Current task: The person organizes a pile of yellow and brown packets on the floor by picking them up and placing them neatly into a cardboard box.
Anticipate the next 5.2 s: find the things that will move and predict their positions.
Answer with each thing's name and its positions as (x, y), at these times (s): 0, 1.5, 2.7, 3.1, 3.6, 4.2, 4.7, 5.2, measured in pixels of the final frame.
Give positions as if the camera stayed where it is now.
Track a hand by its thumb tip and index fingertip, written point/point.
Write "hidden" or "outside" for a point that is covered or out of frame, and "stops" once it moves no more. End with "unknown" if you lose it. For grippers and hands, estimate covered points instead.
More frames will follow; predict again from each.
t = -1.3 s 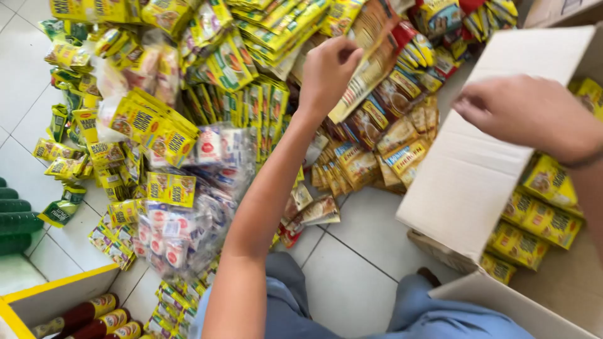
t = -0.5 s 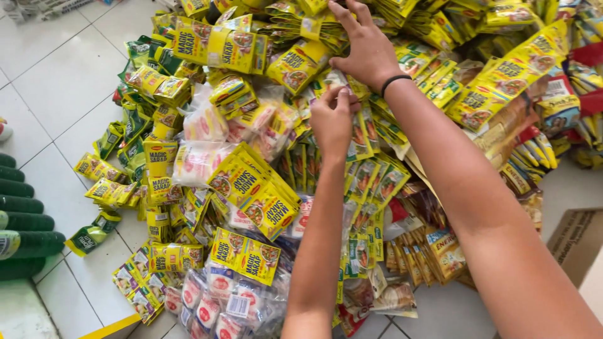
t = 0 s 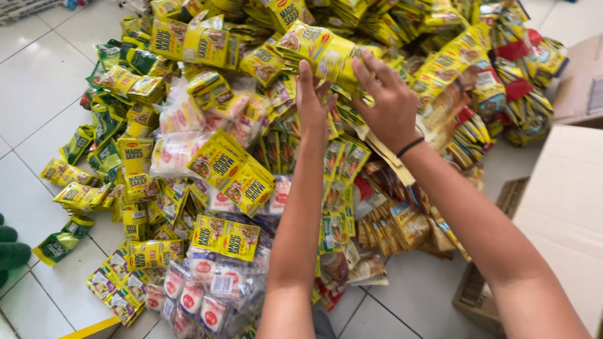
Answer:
yellow Magic Sarap sachet bundle: (325, 55) (419, 122) (411, 131) (421, 146) (421, 166) (413, 166) (408, 177) (411, 172)
left hand: (303, 70)/(311, 67) (412, 106)/(397, 102) (383, 104)/(380, 118) (398, 129)/(375, 120) (419, 189)/(423, 143) (364, 155)/(377, 161) (381, 167)/(381, 172) (389, 171)/(387, 171)
right hand: (354, 99)/(353, 63) (431, 127)/(426, 116) (459, 114)/(433, 125) (464, 129)/(436, 138) (452, 148)/(433, 158) (457, 147)/(433, 156) (444, 153)/(429, 158) (448, 157)/(434, 154)

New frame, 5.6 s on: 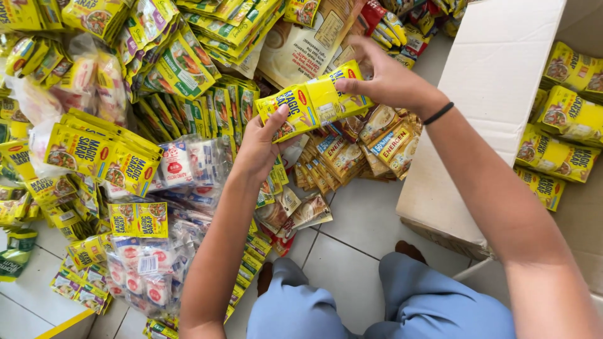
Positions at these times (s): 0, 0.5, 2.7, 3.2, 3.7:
yellow Magic Sarap sachet bundle: (314, 102) (310, 112) outside (554, 219) (505, 226)
left hand: (284, 109)/(292, 105) (285, 114)/(294, 110) outside (526, 208)/(529, 197) (490, 214)/(488, 206)
right hand: (340, 92)/(345, 56) (331, 140)/(315, 81) unknown

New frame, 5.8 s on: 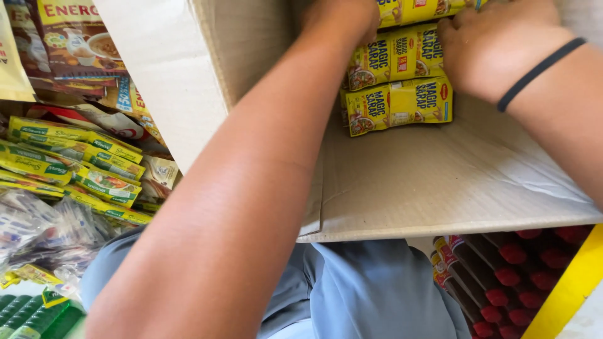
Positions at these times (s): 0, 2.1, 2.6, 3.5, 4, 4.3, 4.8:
right hand: (456, 43)/(453, 34) outside outside unknown

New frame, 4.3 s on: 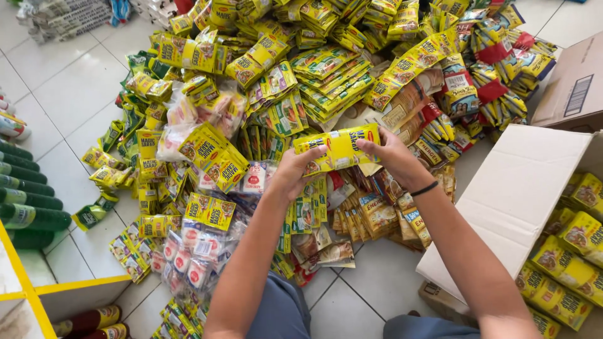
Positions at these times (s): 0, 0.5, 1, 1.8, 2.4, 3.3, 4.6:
yellow Magic Sarap sachet bundle: (337, 149) (337, 156) (343, 158) (349, 151) (389, 155) (383, 171) (381, 176)
left hand: (322, 147)/(328, 146) (330, 142)/(331, 142) (332, 148)/(334, 154) (341, 146)/(338, 143) (373, 149)/(378, 148) (366, 161)/(367, 161) (361, 159)/(369, 165)
right hand: (361, 142)/(360, 133) (339, 190)/(346, 121) (348, 178)/(352, 139) (360, 154)/(381, 112) (403, 155)/(430, 136) (393, 171)/(420, 148) (404, 187)/(419, 159)

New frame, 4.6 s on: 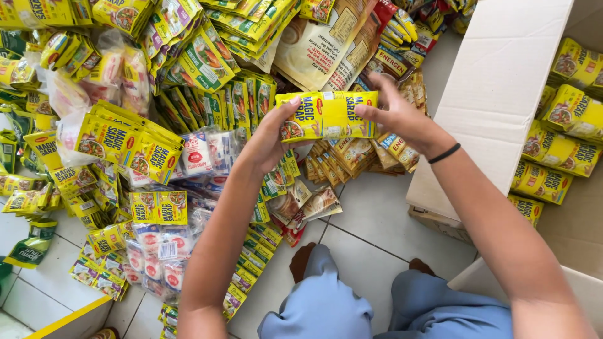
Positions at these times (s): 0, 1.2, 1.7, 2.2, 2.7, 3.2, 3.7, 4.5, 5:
yellow Magic Sarap sachet bundle: (327, 115) (362, 119) (553, 162) (546, 197) (517, 211) (517, 212) (498, 208) (504, 216) (512, 204)
left hand: (295, 102)/(310, 105) (346, 106)/(347, 107) (554, 150)/(528, 111) (516, 195)/(543, 172) (489, 207)/(492, 196) (488, 216)/(491, 199) (453, 196)/(460, 200) (465, 231)/(463, 216) (474, 225)/(473, 208)
right hand: (355, 120)/(366, 78) (369, 148)/(376, 89) (540, 200)/(583, 139) (553, 223)/(566, 181) (533, 227)/(534, 207) (546, 226)/(542, 213) (546, 243)/(525, 215) (533, 257)/(514, 234) (549, 253)/(530, 224)

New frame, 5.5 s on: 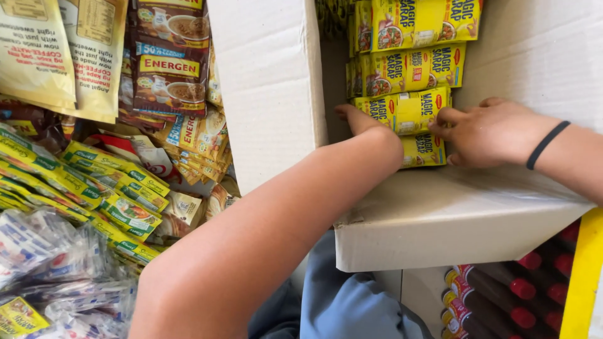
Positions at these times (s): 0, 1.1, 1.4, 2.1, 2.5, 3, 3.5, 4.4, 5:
yellow Magic Sarap sachet bundle: (401, 111) (308, 212) stops
left hand: (366, 164)/(359, 137) (95, 165)/(86, 146) outside outside outside outside outside outside outside
right hand: (452, 166)/(432, 132) (391, 111)/(391, 90) (199, 71)/(218, 45) outside outside outside outside outside outside

